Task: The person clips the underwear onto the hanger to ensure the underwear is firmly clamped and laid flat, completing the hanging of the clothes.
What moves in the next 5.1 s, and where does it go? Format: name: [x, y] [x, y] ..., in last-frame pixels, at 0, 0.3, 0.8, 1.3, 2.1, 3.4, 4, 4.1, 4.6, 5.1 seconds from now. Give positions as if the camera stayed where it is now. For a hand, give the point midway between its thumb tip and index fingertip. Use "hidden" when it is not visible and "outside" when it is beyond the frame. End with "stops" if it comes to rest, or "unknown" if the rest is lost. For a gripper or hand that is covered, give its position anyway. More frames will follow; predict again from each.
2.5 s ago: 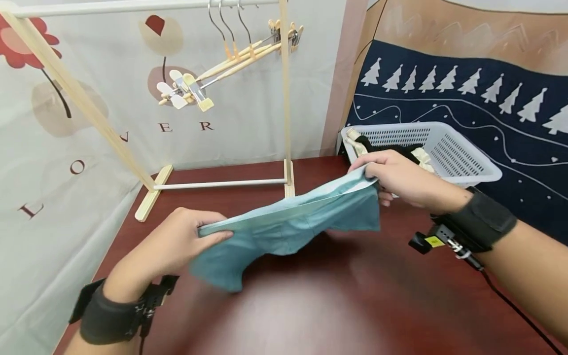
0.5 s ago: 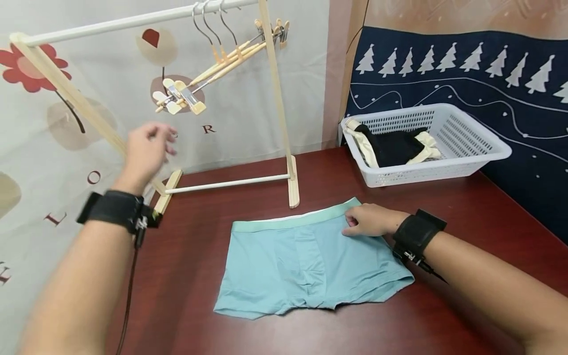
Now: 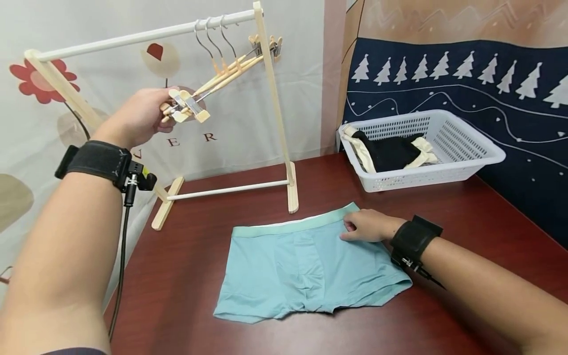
wooden clip hanger: [217, 77] [218, 77] [210, 69] [194, 73] [177, 76] [147, 156] [235, 213] [250, 216] [299, 236] [302, 217]
left hand: [186, 94] [205, 98] [203, 94] [188, 99] [172, 92] [142, 188] [211, 244] [224, 248] [263, 257] [259, 219]
right hand: [351, 237] [349, 236] [349, 236] [349, 238] [349, 237] [350, 234] [346, 236] [339, 227] [338, 218] [351, 219]

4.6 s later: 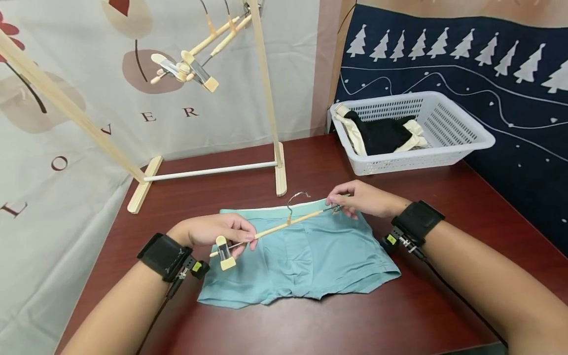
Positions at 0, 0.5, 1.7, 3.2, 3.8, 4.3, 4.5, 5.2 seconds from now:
teal boxer briefs: [296, 256] [296, 256] [296, 256] [307, 252] stops
wooden clip hanger: [288, 224] [292, 204] [283, 189] [287, 189] stops
left hand: [251, 249] [247, 208] [238, 197] [331, 202] [330, 205] [328, 204] [329, 205] [337, 204]
right hand: [330, 205] [344, 207] [329, 182] [334, 181] [338, 177] stops

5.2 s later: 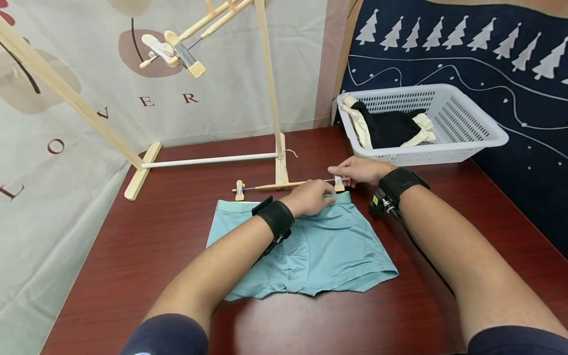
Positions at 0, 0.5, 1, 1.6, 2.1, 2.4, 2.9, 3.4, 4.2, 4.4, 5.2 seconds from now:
teal boxer briefs: [304, 248] [304, 249] [305, 248] [305, 247] [298, 247] [298, 247] [287, 249] [284, 253] [286, 251] stops
left hand: [338, 202] [337, 201] [336, 197] [334, 193] [288, 187] [228, 192] [214, 201] [219, 211] [227, 198] [230, 201] [231, 195]
right hand: [341, 175] [338, 178] [337, 177] [337, 178] [342, 181] [340, 181] [267, 183] [247, 185] [242, 179] [242, 178] [235, 178]

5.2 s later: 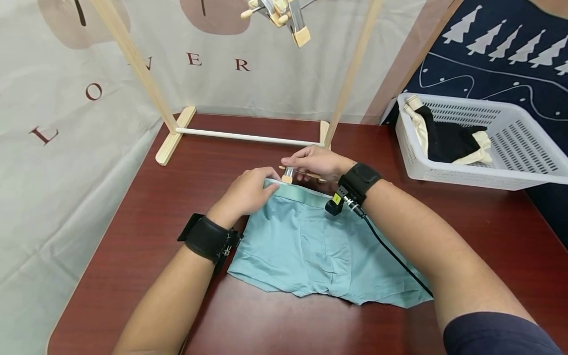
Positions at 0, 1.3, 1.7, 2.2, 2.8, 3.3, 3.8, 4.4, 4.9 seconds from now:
teal boxer briefs: [321, 247] [321, 245] [330, 244] [334, 247] [333, 247] [327, 241] [299, 233] [134, 103] [119, 78]
wooden clip hanger: [327, 180] [324, 182] [336, 185] [336, 185] [337, 186] [330, 174] [301, 170] [116, 0] outside
left hand: [281, 184] [280, 180] [279, 184] [278, 193] [274, 188] [290, 175] [255, 184] [57, 25] outside
right hand: [286, 166] [284, 168] [321, 155] [368, 178] [348, 193] [342, 180] [315, 172] [339, 188] [351, 190]

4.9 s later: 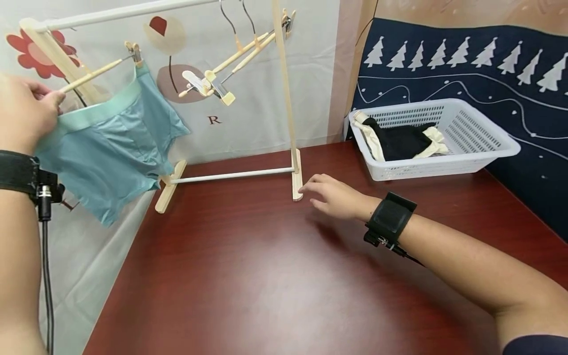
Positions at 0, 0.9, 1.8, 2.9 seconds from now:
black boxer briefs with cream waistband: [400, 141] [390, 147] [387, 148] [402, 133]
left hand: [49, 91] [131, 145] [311, 216] [301, 214]
right hand: [306, 197] [377, 115] [385, 132] [387, 101]

